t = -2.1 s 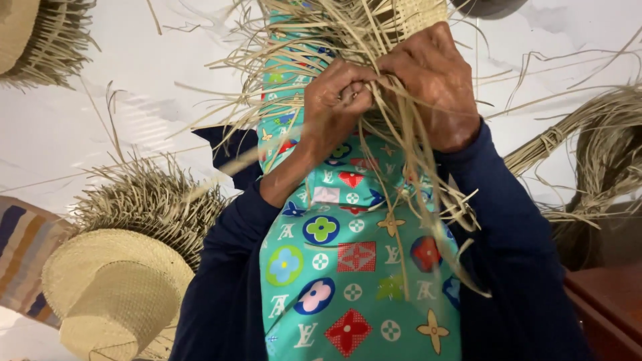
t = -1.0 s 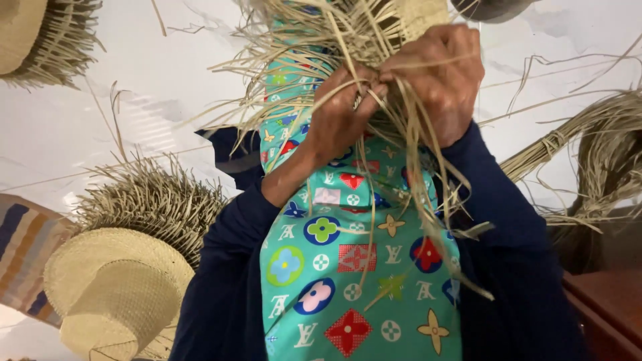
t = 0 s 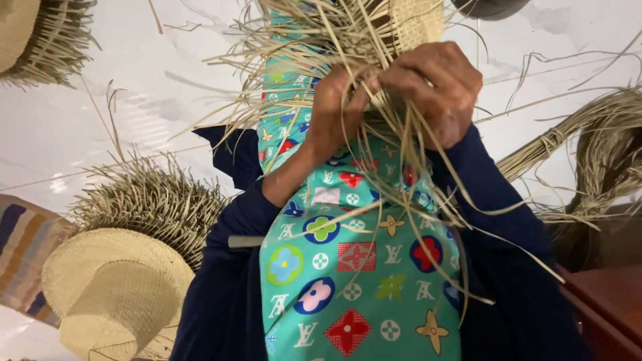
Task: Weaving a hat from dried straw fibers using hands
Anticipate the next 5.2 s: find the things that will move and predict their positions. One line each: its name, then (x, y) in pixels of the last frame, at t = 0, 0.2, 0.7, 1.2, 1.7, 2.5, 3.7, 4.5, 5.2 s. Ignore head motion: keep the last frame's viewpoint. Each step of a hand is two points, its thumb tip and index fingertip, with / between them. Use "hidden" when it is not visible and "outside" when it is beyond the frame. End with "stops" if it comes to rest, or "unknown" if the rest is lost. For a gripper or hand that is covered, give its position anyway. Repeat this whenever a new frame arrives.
partly woven straw hat: (386, 35) (383, 33) (385, 34) (386, 35) (387, 40) (384, 37) (387, 43) (384, 39) (378, 57)
left hand: (376, 84)/(380, 81) (381, 82)/(380, 78) (377, 84)/(379, 82) (385, 92)/(386, 87) (377, 77)/(383, 82) (378, 78)/(383, 75) (382, 78)/(386, 76) (382, 77)/(381, 82) (351, 5)/(333, 15)
right hand: (376, 75)/(382, 77) (370, 67)/(380, 64) (382, 79)/(386, 83) (373, 70)/(383, 65) (383, 91)/(384, 88) (385, 70)/(395, 78) (394, 79)/(394, 83) (370, 92)/(383, 91) (366, 127)/(383, 131)

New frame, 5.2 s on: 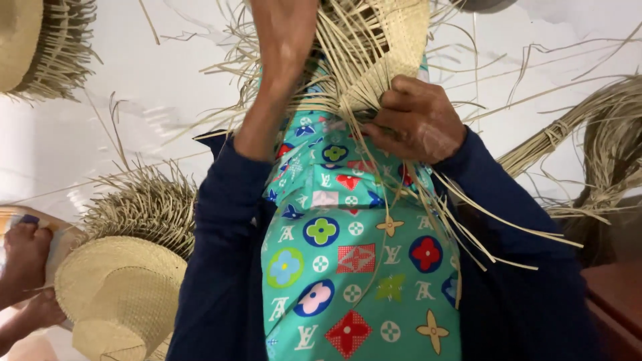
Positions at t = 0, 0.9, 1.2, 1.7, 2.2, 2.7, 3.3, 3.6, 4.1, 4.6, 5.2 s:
partly woven straw hat: (376, 50) (388, 47) (380, 40) (377, 37) (374, 41) (374, 36) (390, 47) stops
left hand: outside/(328, 7) (384, 65)/(382, 49) (382, 64)/(378, 59) (376, 76)/(381, 59) (387, 68)/(385, 56) (385, 61)/(384, 46) (384, 56)/(377, 56) (383, 68)/(378, 59) (378, 70)/(376, 61) (375, 69)/(372, 57) (378, 77)/(375, 72)
right hand: (365, 123)/(383, 126) (448, 43)/(426, 14) (412, 52)/(390, 38) (402, 42)/(389, 40) (401, 49)/(398, 40) (400, 61)/(402, 56) (340, 144)/(339, 138) (330, 144)/(331, 140) (325, 152)/(322, 152) (324, 158)/(321, 153) (322, 157)/(320, 152)

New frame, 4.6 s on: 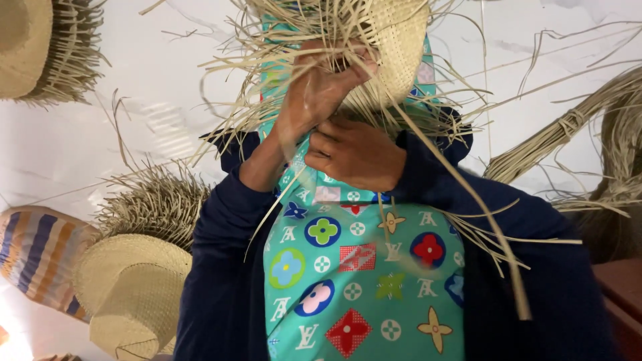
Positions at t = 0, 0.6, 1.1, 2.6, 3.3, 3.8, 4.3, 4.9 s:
partly woven straw hat: (383, 48) (384, 49) (381, 51) (373, 37) (372, 32) (371, 30) (370, 24) (382, 25)
left hand: (371, 70)/(368, 58) (373, 78)/(371, 73) (370, 77)/(366, 69) (346, 93)/(342, 98) (351, 92)/(347, 100) (350, 92)/(352, 91) (352, 89)/(354, 88) (362, 87)/(360, 87)
right hand: (322, 160)/(320, 155) (321, 159)/(318, 154) (323, 161)/(319, 156) (418, 55)/(416, 41) (392, 98)/(375, 76) (363, 85)/(365, 81) (350, 80)/(366, 72) (357, 81)/(363, 80)

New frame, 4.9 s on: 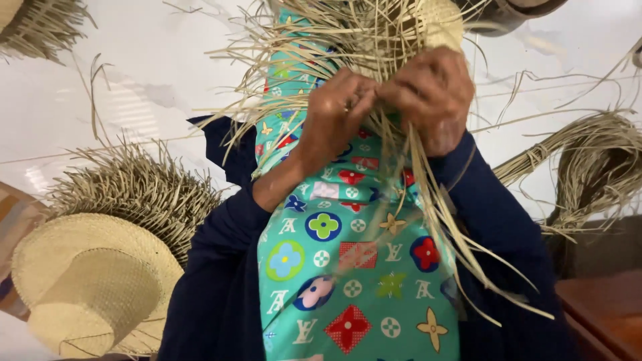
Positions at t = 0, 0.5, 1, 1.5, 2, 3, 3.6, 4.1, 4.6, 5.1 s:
left hand: (374, 97)/(373, 96) (377, 92)/(381, 84) (376, 89)/(380, 88) (381, 91)/(379, 88) (384, 102)/(383, 98) (379, 94)/(373, 99) (378, 87)/(367, 101) (383, 96)/(387, 87) (383, 93)/(378, 95) (381, 85)/(382, 92)
right hand: (373, 90)/(379, 90) (377, 80)/(378, 67) (379, 89)/(387, 86) (390, 91)/(389, 88) (386, 73)/(388, 76) (386, 82)/(386, 77) (383, 101)/(386, 93) (387, 84)/(388, 68) (386, 76)/(388, 81) (382, 94)/(384, 93)

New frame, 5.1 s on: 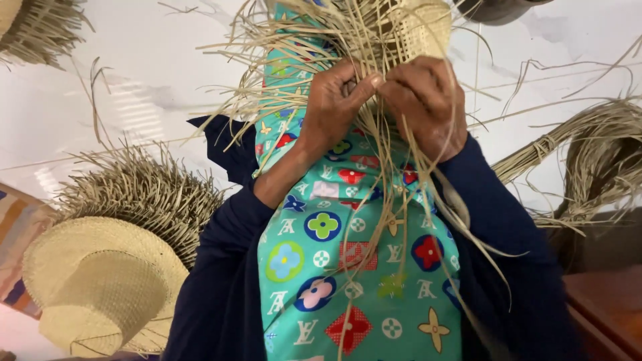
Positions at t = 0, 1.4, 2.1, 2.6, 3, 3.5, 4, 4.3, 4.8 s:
left hand: (377, 80)/(379, 87) (385, 89)/(375, 100) (383, 87)/(387, 82) (384, 90)/(381, 81) (385, 89)/(387, 75) (382, 81)/(385, 74) (384, 91)/(384, 79) (387, 87)/(388, 77) (376, 78)/(386, 74)
right hand: (379, 89)/(380, 89) (378, 74)/(391, 76) (386, 80)/(389, 79) (392, 67)/(400, 72) (384, 87)/(388, 71) (377, 82)/(396, 81) (385, 76)/(396, 73) (388, 72)/(406, 69) (390, 85)/(390, 93)

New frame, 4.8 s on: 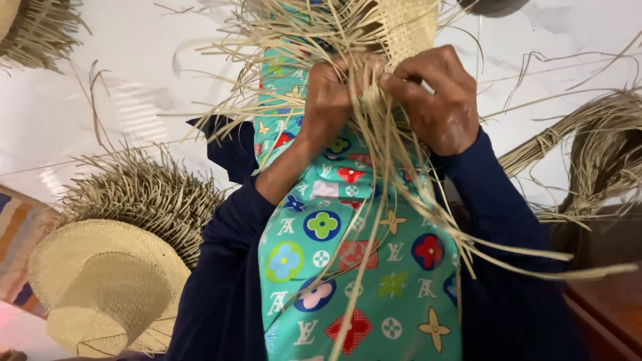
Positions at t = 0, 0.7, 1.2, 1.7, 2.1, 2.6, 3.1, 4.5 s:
partly woven straw hat: (389, 35) (386, 36) (388, 37) (389, 37) (392, 39) (385, 52) (382, 51) (392, 47)
left hand: (373, 73)/(383, 68) (385, 78)/(387, 76) (377, 77)/(383, 66) (381, 77)/(384, 76) (378, 78)/(382, 77) (384, 57)/(371, 78) (381, 67)/(383, 54) (388, 84)/(389, 75)
right hand: (388, 80)/(387, 88) (380, 57)/(389, 59) (397, 64)/(397, 58) (403, 72)/(396, 66) (388, 120)/(372, 110) (369, 146)/(369, 164) (506, 210)/(503, 214) (340, 139)/(330, 129)

